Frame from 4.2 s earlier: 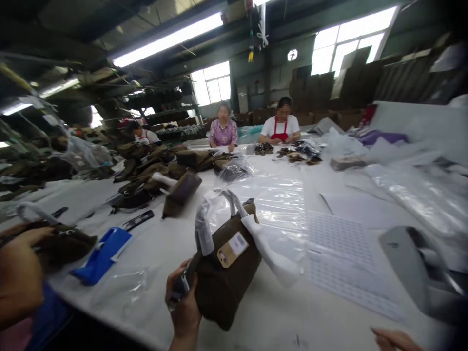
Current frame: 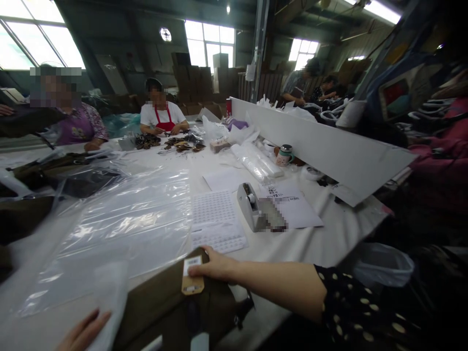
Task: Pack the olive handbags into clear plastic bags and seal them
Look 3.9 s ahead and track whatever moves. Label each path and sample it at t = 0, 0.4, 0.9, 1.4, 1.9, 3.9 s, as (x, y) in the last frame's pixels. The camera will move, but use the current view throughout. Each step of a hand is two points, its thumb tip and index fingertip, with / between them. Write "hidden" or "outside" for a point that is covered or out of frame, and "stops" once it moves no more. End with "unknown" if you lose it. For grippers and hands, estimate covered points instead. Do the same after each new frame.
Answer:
olive handbag with tag: (174, 307) (150, 295) (150, 295) (148, 301) (150, 320) (156, 289)
clear plastic bag: (123, 229) (123, 229) (123, 229) (123, 229) (123, 229) (110, 218)
right hand: (187, 272)/(195, 249) (177, 292)/(190, 246) (164, 296)/(180, 253) (144, 317)/(144, 278) (154, 299)/(150, 270) (172, 241)/(183, 231)

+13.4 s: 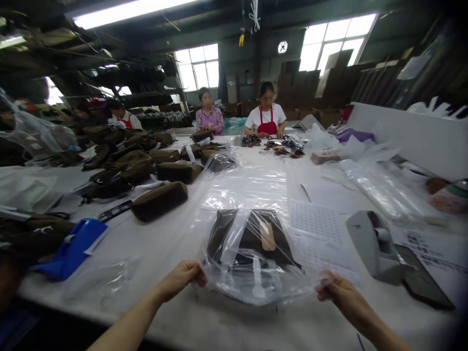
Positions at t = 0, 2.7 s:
olive handbag with tag: (250, 244) (273, 245)
clear plastic bag: (252, 253) (277, 249)
left hand: (203, 263)/(206, 277) (292, 255)/(294, 247)

